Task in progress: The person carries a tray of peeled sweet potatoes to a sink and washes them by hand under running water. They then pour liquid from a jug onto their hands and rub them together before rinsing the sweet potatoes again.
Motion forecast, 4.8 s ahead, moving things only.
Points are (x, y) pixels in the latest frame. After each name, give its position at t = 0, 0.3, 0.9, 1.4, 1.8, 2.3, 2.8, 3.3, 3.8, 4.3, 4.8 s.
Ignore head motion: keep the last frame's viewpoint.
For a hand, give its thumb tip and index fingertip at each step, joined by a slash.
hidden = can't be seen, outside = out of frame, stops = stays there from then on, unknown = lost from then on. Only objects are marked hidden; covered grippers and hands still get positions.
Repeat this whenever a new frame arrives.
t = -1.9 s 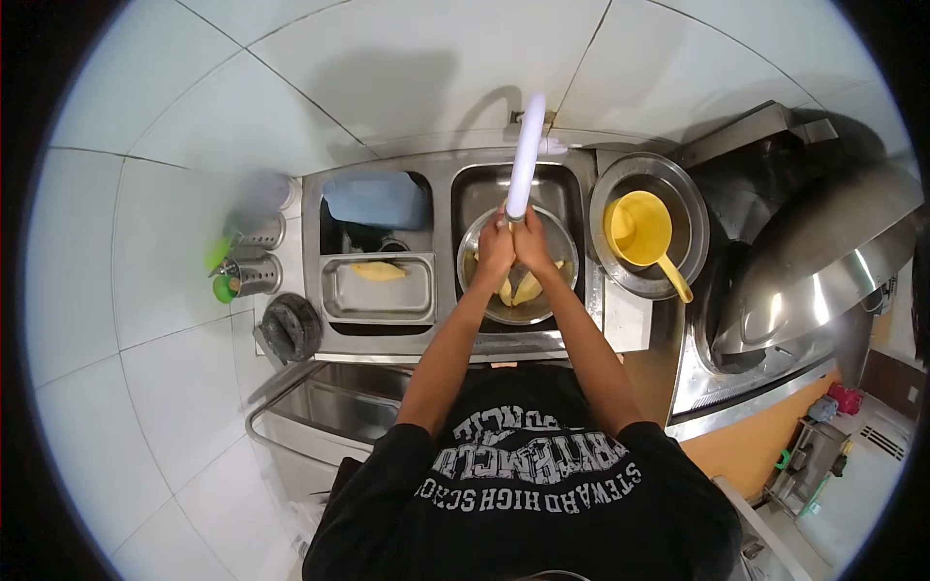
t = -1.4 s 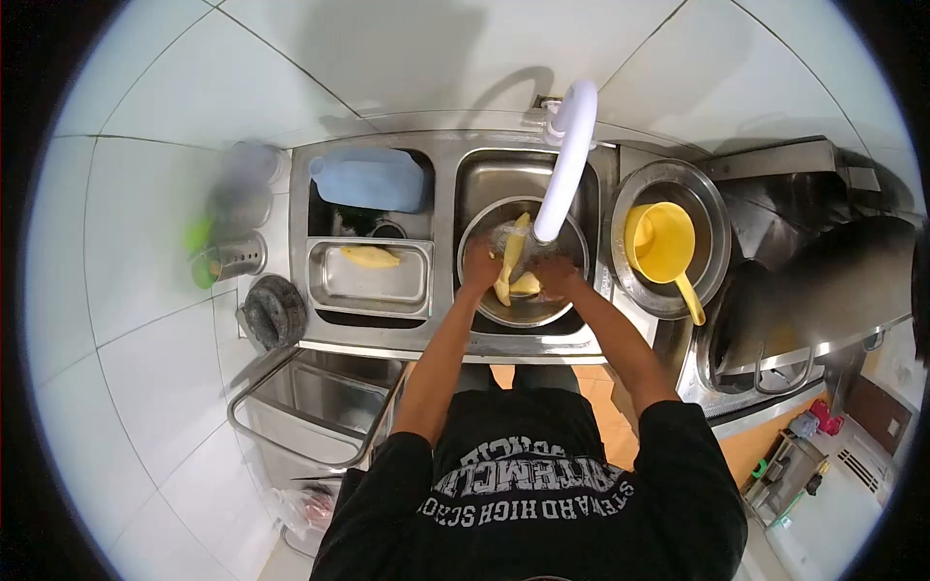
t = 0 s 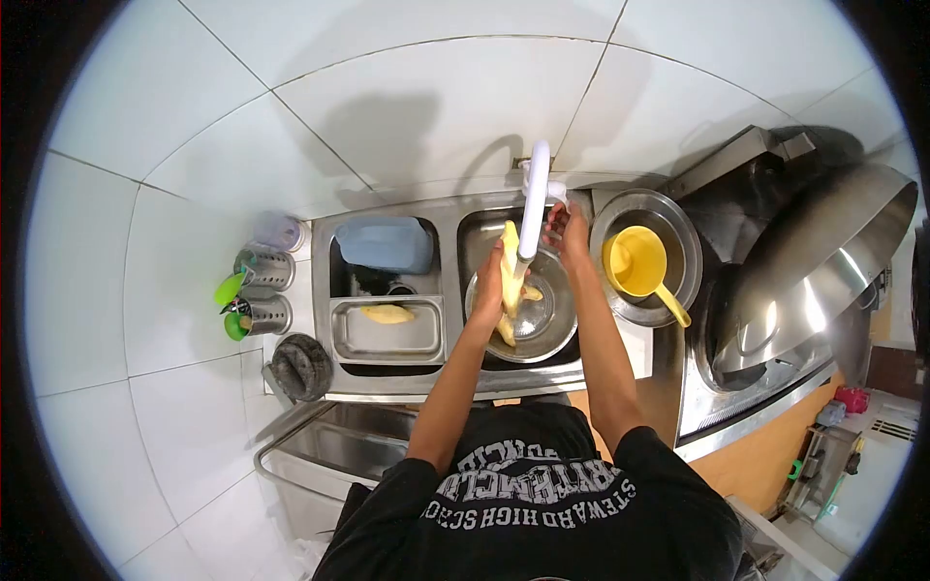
thick peeled sweet potato: (510, 272) (511, 284) (505, 291) (505, 312) (510, 308) (503, 300) (512, 296) (504, 284) (514, 303) (512, 304) (504, 286)
left hand: (496, 240)/(514, 246) (503, 264)/(510, 261) (499, 263)/(491, 260) (513, 296)/(512, 293) (503, 275)/(515, 284) (495, 270)/(512, 280) (492, 274)/(499, 267) (487, 272)/(503, 269) (506, 294)/(527, 320) (511, 285)/(520, 287) (485, 280)/(501, 267)
right hand: (574, 199)/(554, 207) (517, 256)/(518, 253) (512, 269)/(509, 261) (513, 268)/(506, 263) (573, 200)/(557, 210) (571, 185)/(579, 184) (511, 265)/(505, 266) (499, 285)/(505, 266) (506, 249)/(503, 264) (496, 256)/(491, 271) (500, 289)/(505, 263)

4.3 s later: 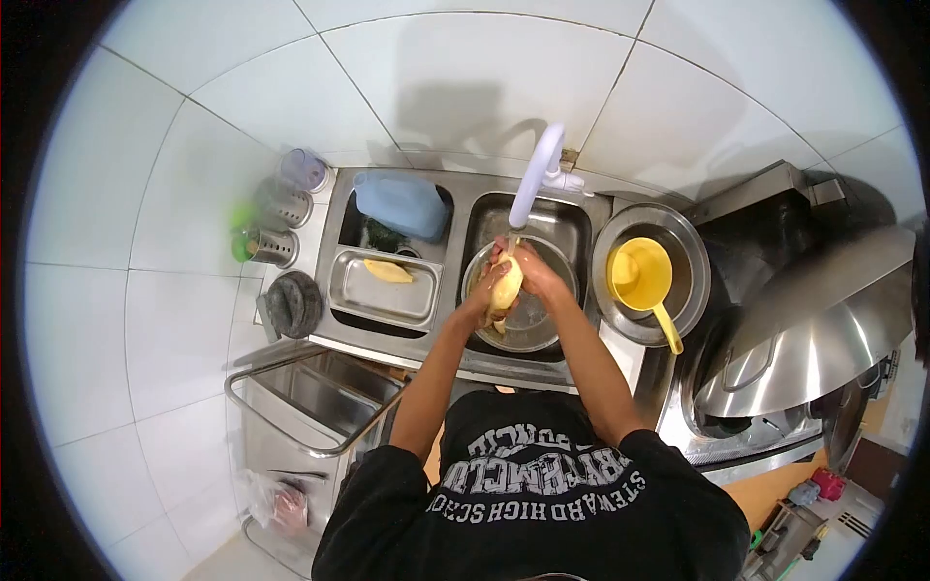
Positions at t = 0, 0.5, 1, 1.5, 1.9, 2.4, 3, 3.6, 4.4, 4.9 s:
thick peeled sweet potato: (506, 285) (503, 265) (527, 275) (502, 297) stops
tapered peeled sweet potato: (388, 270) (388, 270) (388, 270) (392, 271) (451, 280) (509, 246) (514, 267) (506, 247) (513, 270) (509, 260)
left hand: (508, 265)/(517, 270) (485, 256)/(504, 248) (468, 287)/(464, 270) (391, 256)/(380, 271) (437, 261)/(452, 261) (494, 248)/(497, 249) (506, 242)/(516, 237) (510, 220)/(518, 222) (525, 214)/(524, 243) (518, 219)/(520, 232)
right hand: (501, 234)/(493, 248) (495, 265)/(507, 241) (519, 276)/(527, 264) (514, 225)/(505, 240) (493, 254)/(490, 256) (498, 230)/(498, 224) (517, 246)/(517, 228) (521, 222)/(513, 208) (495, 285)/(497, 278) (497, 276)/(500, 271)

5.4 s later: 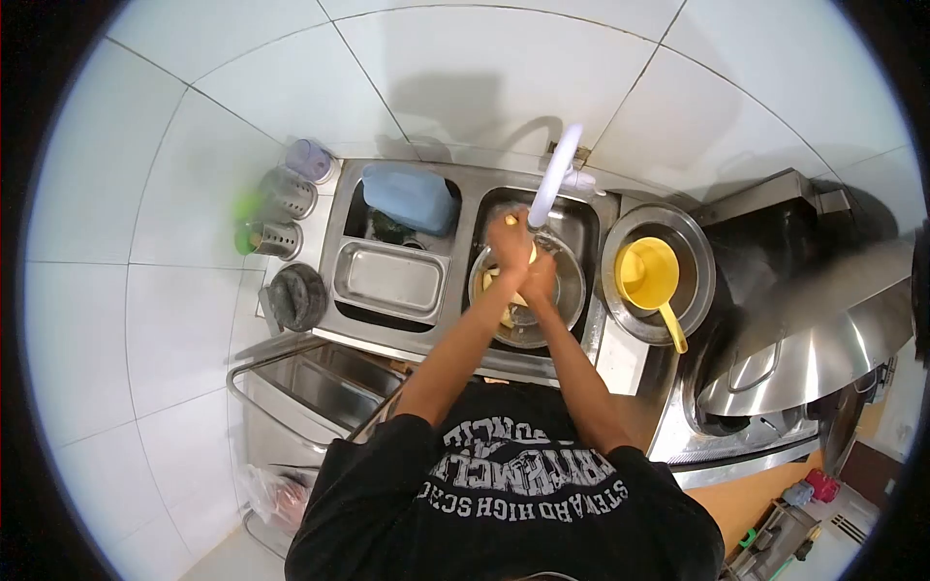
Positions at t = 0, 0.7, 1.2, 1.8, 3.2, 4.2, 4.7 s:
tapered peeled sweet potato: (525, 247) (523, 258) (512, 249) (509, 246) (526, 247) (475, 284) (475, 314)
left hand: (531, 210)/(528, 217) (531, 211)/(529, 225) (509, 193)/(511, 221) (482, 212)/(498, 213) (531, 263)/(524, 229) (472, 251)/(477, 260) (474, 287)/(474, 285)
right hand: (508, 255)/(517, 249) (505, 268)/(513, 257) (504, 255)/(509, 247) (515, 239)/(513, 229) (529, 216)/(521, 225) (532, 303)/(533, 283) (514, 307)/(517, 279)

